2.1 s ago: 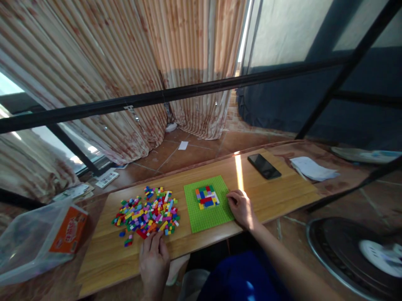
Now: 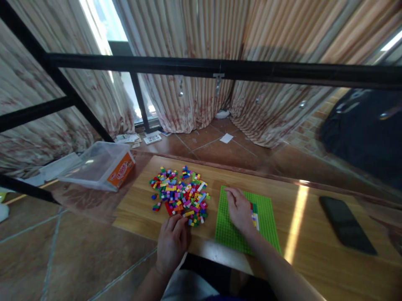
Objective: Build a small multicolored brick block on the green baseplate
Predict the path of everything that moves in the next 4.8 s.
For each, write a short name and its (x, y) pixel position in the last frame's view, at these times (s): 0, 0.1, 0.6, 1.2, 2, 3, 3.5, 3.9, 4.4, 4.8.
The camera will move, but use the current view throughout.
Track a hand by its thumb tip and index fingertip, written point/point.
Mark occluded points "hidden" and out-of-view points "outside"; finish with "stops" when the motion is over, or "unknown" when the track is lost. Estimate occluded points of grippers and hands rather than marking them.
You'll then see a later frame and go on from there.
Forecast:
pile of loose multicolored bricks: (181, 196) (181, 196) (181, 196) (181, 196) (179, 197) (182, 205) (180, 203) (183, 200) stops
left hand: (183, 226)/(188, 219) (183, 226)/(188, 220) (152, 212)/(153, 206) (149, 184)/(152, 183) (148, 189)/(153, 176) (156, 192)/(166, 185) (155, 189)/(162, 182) (151, 189)/(157, 181) stops
right hand: (229, 193)/(223, 192) (227, 195)/(221, 194) (254, 211)/(261, 198) (242, 219)/(245, 199) (201, 187)/(195, 177) (169, 187)/(169, 189) (193, 193)/(188, 190) (210, 226)/(205, 225) (203, 227)/(202, 222) (211, 227)/(206, 223)

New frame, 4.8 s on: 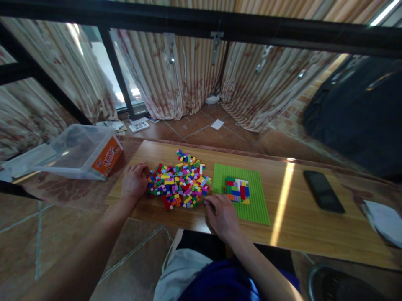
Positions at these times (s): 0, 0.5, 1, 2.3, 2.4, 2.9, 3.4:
small green brick: hidden hidden (204, 196) (248, 199) (247, 198) (246, 199) (244, 196)
left hand: (142, 173)/(149, 168) (143, 173)/(149, 169) (143, 173)/(148, 168) (144, 171)/(148, 168) (143, 171)/(147, 168) (198, 202)/(204, 195) (217, 212)/(225, 210)
right hand: (208, 204)/(203, 202) (206, 205)/(201, 201) (207, 205)/(200, 202) (254, 200)/(251, 197) (252, 199)/(249, 196) (251, 198)/(246, 195) (247, 194)/(244, 192)

